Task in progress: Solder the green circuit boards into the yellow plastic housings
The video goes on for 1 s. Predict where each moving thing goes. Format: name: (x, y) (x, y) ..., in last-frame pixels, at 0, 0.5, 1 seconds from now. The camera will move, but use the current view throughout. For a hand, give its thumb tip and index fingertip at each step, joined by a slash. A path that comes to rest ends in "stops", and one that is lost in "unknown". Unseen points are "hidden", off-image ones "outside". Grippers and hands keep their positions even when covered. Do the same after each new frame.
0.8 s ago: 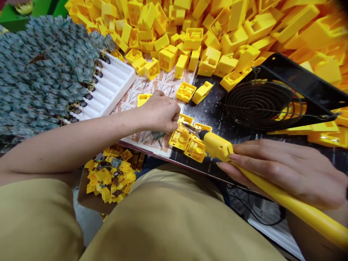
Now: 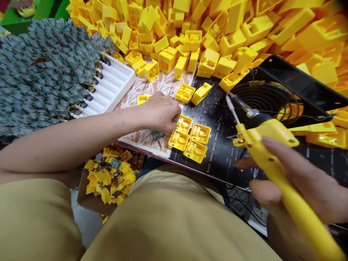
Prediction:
yellow soldering gun: (241, 150) (247, 147) (214, 134)
yellow plastic housing: (179, 140) (179, 140) (116, 184)
yellow plastic housing: (184, 124) (184, 124) (118, 167)
left hand: (172, 121)/(169, 124) (171, 131)/(186, 113) (133, 176)/(150, 142)

